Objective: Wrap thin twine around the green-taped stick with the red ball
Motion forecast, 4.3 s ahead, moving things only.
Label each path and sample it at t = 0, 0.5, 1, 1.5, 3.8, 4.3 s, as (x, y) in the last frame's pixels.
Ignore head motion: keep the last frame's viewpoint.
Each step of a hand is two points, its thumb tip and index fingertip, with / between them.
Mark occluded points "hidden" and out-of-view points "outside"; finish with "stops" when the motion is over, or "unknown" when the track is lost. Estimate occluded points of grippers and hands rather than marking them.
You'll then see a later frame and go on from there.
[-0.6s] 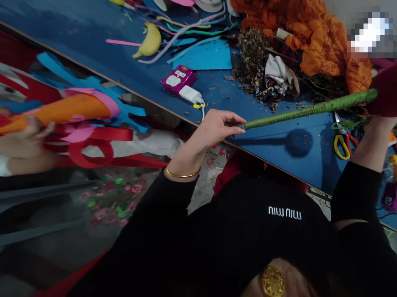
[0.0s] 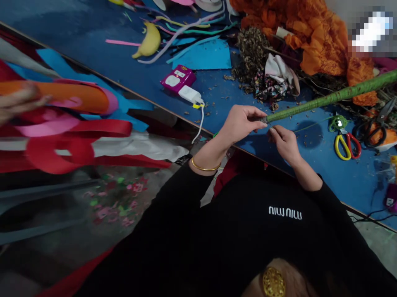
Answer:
green-taped stick with red ball: (326, 100) (313, 117) (310, 122) (311, 124) (312, 111) (328, 96)
bundle of thin green twine: (338, 124) (332, 122) (331, 124) (328, 121) (349, 126) (349, 129)
left hand: (266, 125)/(266, 120) (266, 135)/(270, 127) (266, 135)/(269, 129) (266, 136)/(268, 131) (244, 131)/(244, 125) (265, 125)/(266, 118)
right hand: (266, 127)/(266, 138) (283, 122)/(276, 135) (283, 128)/(278, 142) (279, 98)/(274, 117) (353, 104)/(348, 108) (264, 128)/(262, 137)

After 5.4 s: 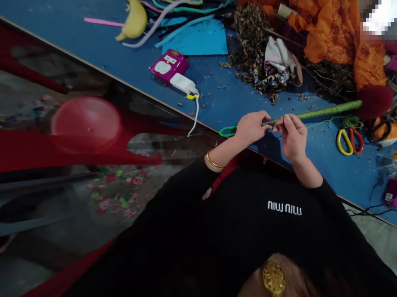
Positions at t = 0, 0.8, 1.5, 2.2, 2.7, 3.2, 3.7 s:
green-taped stick with red ball: (315, 114) (313, 117) (306, 118) (290, 116) (315, 89) (326, 97) (331, 91)
bundle of thin green twine: (351, 122) (348, 123) (348, 127) (353, 133) (379, 105) (324, 104) (324, 101)
left hand: (268, 126)/(269, 122) (265, 125)/(268, 116) (266, 125)/(271, 119) (239, 124)/(243, 118) (243, 118)/(249, 111) (257, 119)/(262, 113) (267, 117)/(272, 111)
right hand: (284, 112)/(279, 126) (264, 87)/(266, 101) (297, 93)/(296, 103) outside (362, 112)/(360, 104) unknown

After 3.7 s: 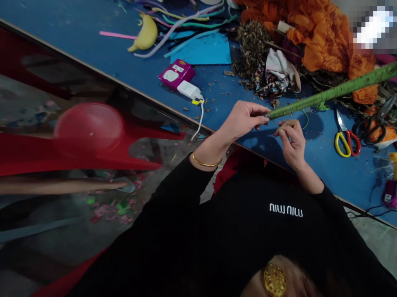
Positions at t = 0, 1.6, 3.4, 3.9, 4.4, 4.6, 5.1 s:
green-taped stick with red ball: (326, 96) (311, 122) (296, 123) (320, 111) (322, 110) (318, 116) (313, 121)
bundle of thin green twine: (319, 105) (321, 107) hidden hidden (366, 134) (360, 129) (351, 127)
left hand: (267, 121)/(272, 115) (265, 129)/(270, 124) (242, 123)/(248, 119) (258, 123)/(261, 115) (269, 125)/(274, 120) (269, 129)/(275, 123) (270, 130)/(274, 125)
right hand: (278, 128)/(273, 137) (271, 95)/(268, 109) (368, 93)/(365, 99) unknown

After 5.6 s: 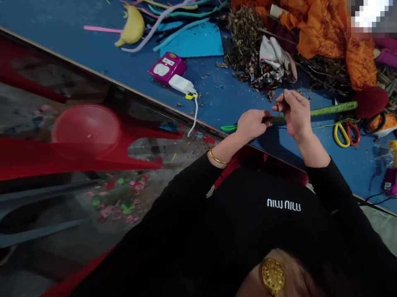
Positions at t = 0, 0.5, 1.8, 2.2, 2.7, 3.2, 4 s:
green-taped stick with red ball: (315, 112) (314, 114) (306, 110) (319, 92) (312, 103) (312, 102) hidden
bundle of thin green twine: (352, 120) hidden (354, 133) (353, 127) (349, 127) (347, 128) (349, 134)
left hand: (268, 124)/(271, 117) (266, 124)/(271, 117) (249, 119)/(252, 113) (265, 116)/(268, 109) (266, 124)/(269, 118) (266, 126)/(269, 118) unknown
right hand: (285, 81)/(278, 102) (268, 87)/(266, 96) (351, 102)/(355, 106) (261, 126)/(262, 125) (285, 114)/(277, 125) (283, 116)/(281, 129) (264, 88)/(265, 105)

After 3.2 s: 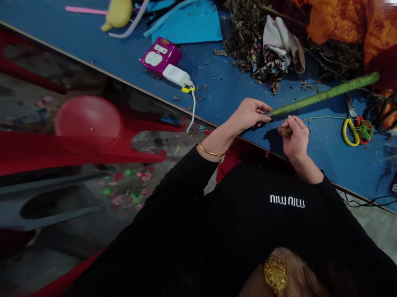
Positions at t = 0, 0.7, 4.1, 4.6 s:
green-taped stick with red ball: (321, 97) hidden outside outside
bundle of thin green twine: (364, 130) (369, 140) (380, 125) (380, 125)
orange patterned cloth: (350, 21) (350, 21) (371, 0) (384, 49)
right hand: (289, 113)/(286, 127) (269, 80)/(269, 100) outside outside

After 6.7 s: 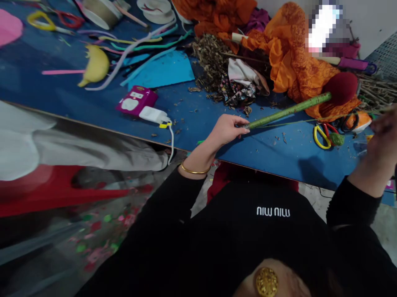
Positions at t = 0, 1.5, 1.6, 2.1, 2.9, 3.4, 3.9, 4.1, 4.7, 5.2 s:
green-taped stick with red ball: (290, 111) (287, 114) (289, 114) (289, 119) (291, 121) (289, 122) (291, 122) (292, 122) (286, 125) (287, 121)
bundle of thin green twine: (337, 139) (316, 139) (314, 140) (314, 140) (320, 144) (326, 141) (327, 140) (326, 141) (302, 94) (273, 115)
left hand: (249, 131)/(250, 127) (248, 134)/(251, 130) (248, 134)/(251, 131) (249, 136)/(250, 132) (249, 137)/(250, 132) (248, 138)/(249, 130) (247, 138)/(253, 132) (248, 138)/(253, 131) (248, 140)/(252, 135) (248, 138)/(252, 134)
right hand: outside/(379, 112) (257, 138)/(256, 148) (259, 134)/(254, 145) (261, 129)/(262, 143) (247, 99)/(249, 117) (239, 98)/(237, 111) (237, 100)/(241, 112) (246, 100)/(247, 111) (317, 86)/(342, 61) (287, 137)/(283, 138)

